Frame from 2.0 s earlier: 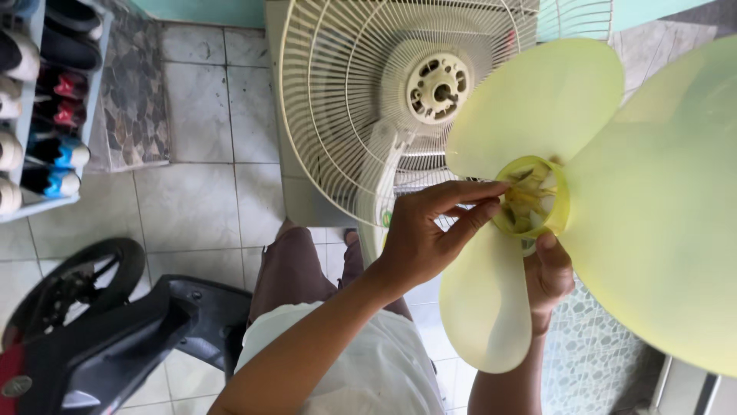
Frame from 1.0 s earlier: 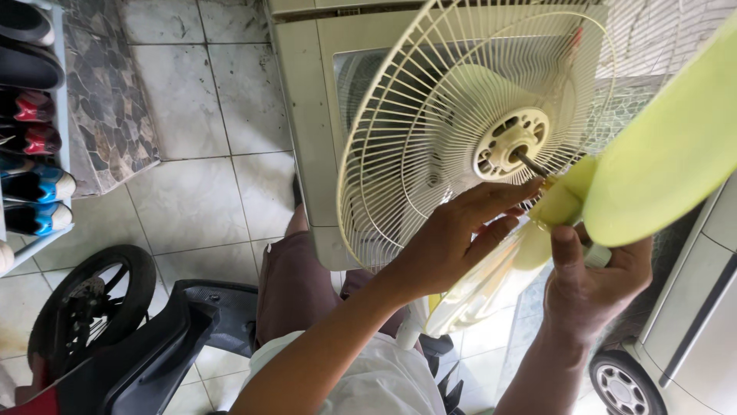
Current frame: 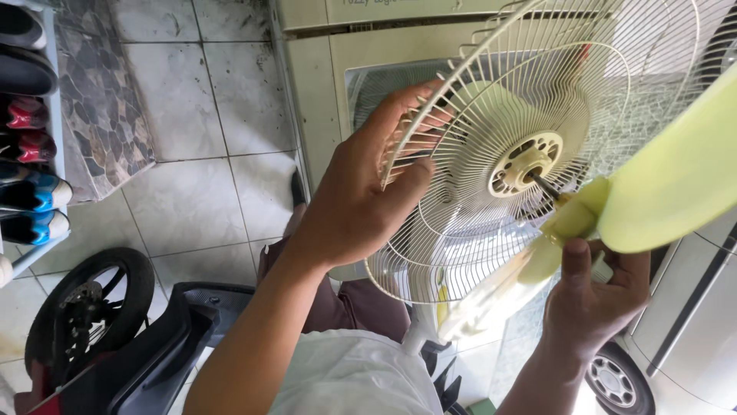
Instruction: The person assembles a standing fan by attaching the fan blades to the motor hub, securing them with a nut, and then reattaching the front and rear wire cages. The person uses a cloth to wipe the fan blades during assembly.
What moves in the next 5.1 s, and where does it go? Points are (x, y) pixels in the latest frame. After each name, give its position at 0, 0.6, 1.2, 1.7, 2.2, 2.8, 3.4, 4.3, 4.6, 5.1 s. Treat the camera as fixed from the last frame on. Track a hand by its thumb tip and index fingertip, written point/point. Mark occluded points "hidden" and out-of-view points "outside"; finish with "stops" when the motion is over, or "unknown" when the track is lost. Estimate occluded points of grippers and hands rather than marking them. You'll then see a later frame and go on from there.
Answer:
yellow-green three-blade fan propeller: (587, 213) (623, 175) (594, 180) (587, 178) (583, 172) (588, 178) (526, 198) (542, 228) (554, 227) (560, 230)
white plastic blade nut: (601, 271) (608, 255) (575, 256) (567, 249) (564, 246) (565, 256) (539, 250) (582, 255) (555, 244) (554, 235)
fan body with rear wire cage: (524, 164) (535, 173) (524, 177) (515, 168) (501, 169) (503, 176) (497, 162) stops
left hand: (441, 174)/(439, 81) (513, 284)/(491, 171) (494, 302)/(478, 192) (489, 298)/(462, 188) (469, 313)/(447, 195) (475, 342)/(441, 209) (509, 322)/(556, 297) (527, 254)/(554, 216) (525, 254)/(564, 222) (523, 258)/(577, 231)
right hand: (575, 237)/(607, 211) (587, 230)/(593, 212) (552, 217)/(561, 210) (548, 222)/(551, 233) (546, 219)/(541, 236) (540, 233)/(560, 226) (496, 220)/(562, 194) (561, 258)/(597, 244) (537, 245)/(573, 236) (535, 234)/(569, 230)

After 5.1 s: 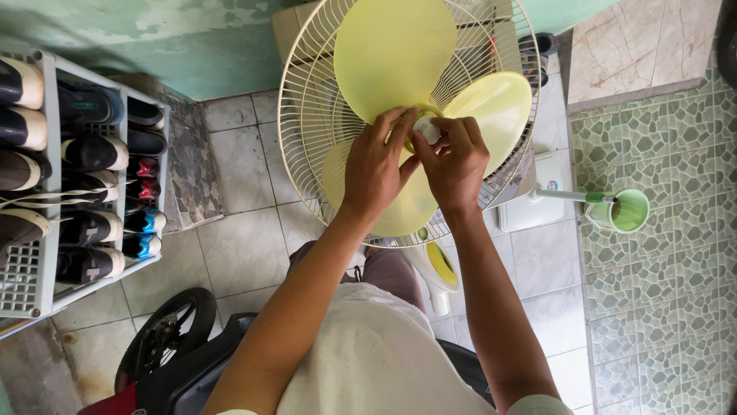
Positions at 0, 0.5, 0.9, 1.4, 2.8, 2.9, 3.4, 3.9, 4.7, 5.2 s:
yellow-green three-blade fan propeller: (419, 118) (423, 111) (423, 110) (421, 113) (420, 110) (418, 112) (422, 113) (424, 109) (422, 101) (422, 101)

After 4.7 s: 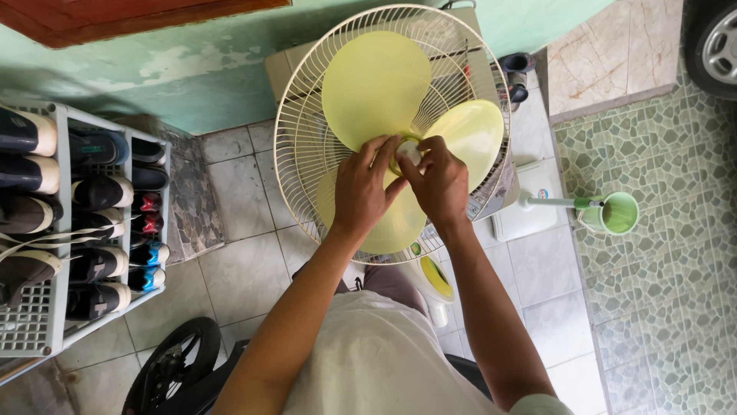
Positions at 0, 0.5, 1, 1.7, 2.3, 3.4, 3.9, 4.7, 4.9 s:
yellow-green three-blade fan propeller: (403, 138) (404, 138) (406, 137) (404, 132) (405, 133) (399, 135) (412, 137) (413, 145) (423, 154)
white plastic blade nut: (408, 152) (408, 154) (411, 151) (407, 145) (408, 148) (399, 152) (415, 151) (412, 162) (425, 167)
left hand: (407, 181)/(394, 135) (408, 179)/(395, 133) (404, 180)/(395, 131) (404, 178)/(394, 130) (405, 177)/(394, 130) (408, 177)/(396, 130) (404, 177)/(402, 132) (409, 184)/(405, 140) (416, 188)/(407, 143)
right hand: (404, 160)/(418, 148) (409, 167)/(410, 152) (408, 160)/(417, 144) (406, 162)/(410, 147) (401, 153)/(420, 144) (396, 163)/(404, 155) (403, 148)/(421, 145) (404, 162)/(416, 159) (414, 170)/(427, 154)

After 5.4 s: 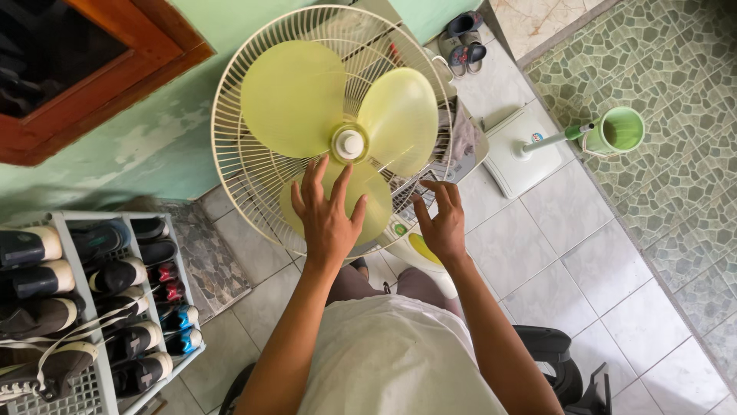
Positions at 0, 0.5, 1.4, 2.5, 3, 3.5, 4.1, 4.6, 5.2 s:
yellow-green three-blade fan propeller: (348, 134) (348, 134) (356, 120) (353, 112) (349, 111) (351, 115) (341, 132) (338, 134) (354, 125)
gray wiping cloth: (464, 138) (444, 126) (387, 91) (385, 92) (425, 92) (437, 106) (312, 140) (329, 137) (364, 185)
left hand: (366, 197)/(349, 164) (387, 183)/(370, 158) (381, 140)/(353, 110) (364, 126)/(355, 108) (362, 123)/(354, 105) (375, 127)/(362, 105) (370, 153)/(326, 133) (324, 152)/(316, 153) (312, 163)/(325, 160)
right hand: (417, 197)/(424, 182) (441, 142)/(450, 106) (374, 107)/(373, 88) (394, 129)/(384, 105) (442, 114)/(440, 80) (454, 106)/(437, 74) (334, 121)/(322, 113) (347, 134)/(325, 116) (388, 220)/(388, 209)

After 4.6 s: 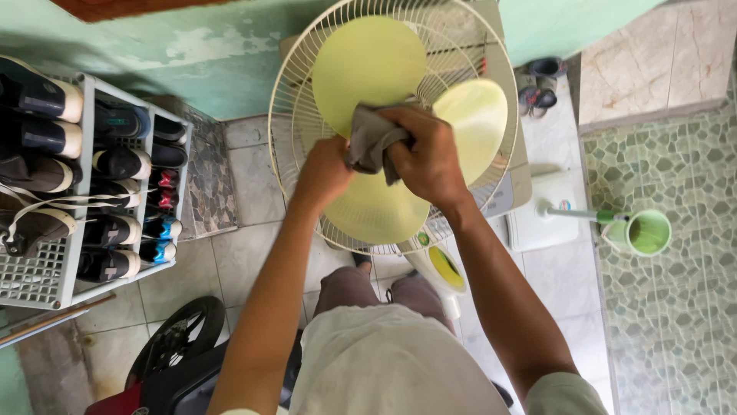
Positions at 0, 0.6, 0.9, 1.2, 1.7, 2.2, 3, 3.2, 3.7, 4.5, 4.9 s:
yellow-green three-blade fan propeller: (385, 138) (402, 136) (407, 128) (395, 126) (400, 125) (400, 128) (396, 132) (396, 132) (395, 144) (408, 130) (435, 98)
gray wiping cloth: (375, 138) (394, 185) (380, 159) (392, 169) (451, 203) (441, 213) (543, 101) (450, 106) (407, 129) (546, 163) (517, 103)
left hand: (364, 150)/(356, 147) (348, 154)/(361, 157) (352, 184)/(356, 181) (348, 185)/(354, 168) (363, 177)/(372, 166) (368, 174)/(372, 164) (356, 177)/(346, 154) (387, 181)/(372, 142) (384, 178)/(387, 130) (389, 176)/(386, 126) (393, 173)/(384, 129)
right hand: (395, 143)/(382, 118) (396, 237)/(400, 227) (365, 201)/(366, 175) (423, 189)/(421, 169) (458, 221)/(453, 221) (419, 231)/(415, 233) (525, 122)/(534, 111) (438, 138)/(451, 130) (419, 132)/(426, 129) (550, 177)/(579, 153) (505, 115)/(509, 107)

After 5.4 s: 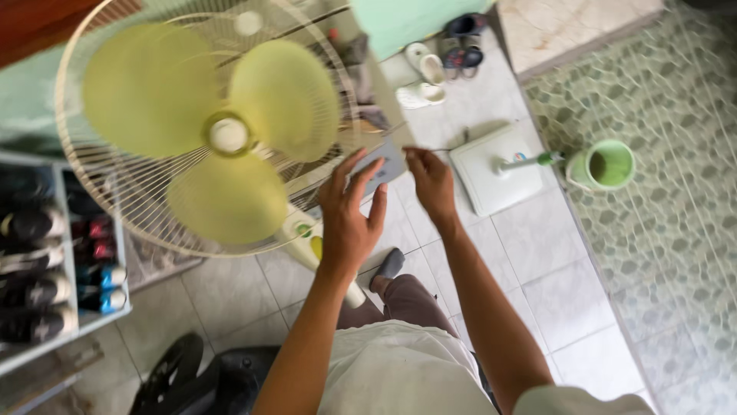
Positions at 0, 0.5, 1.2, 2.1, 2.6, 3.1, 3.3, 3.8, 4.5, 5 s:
left hand: (382, 187)/(380, 159) (527, 306)/(547, 264) outside/(669, 403) outside outside outside outside outside outside outside
right hand: (414, 154)/(408, 150) (559, 320)/(553, 307) outside outside outside outside outside outside outside outside

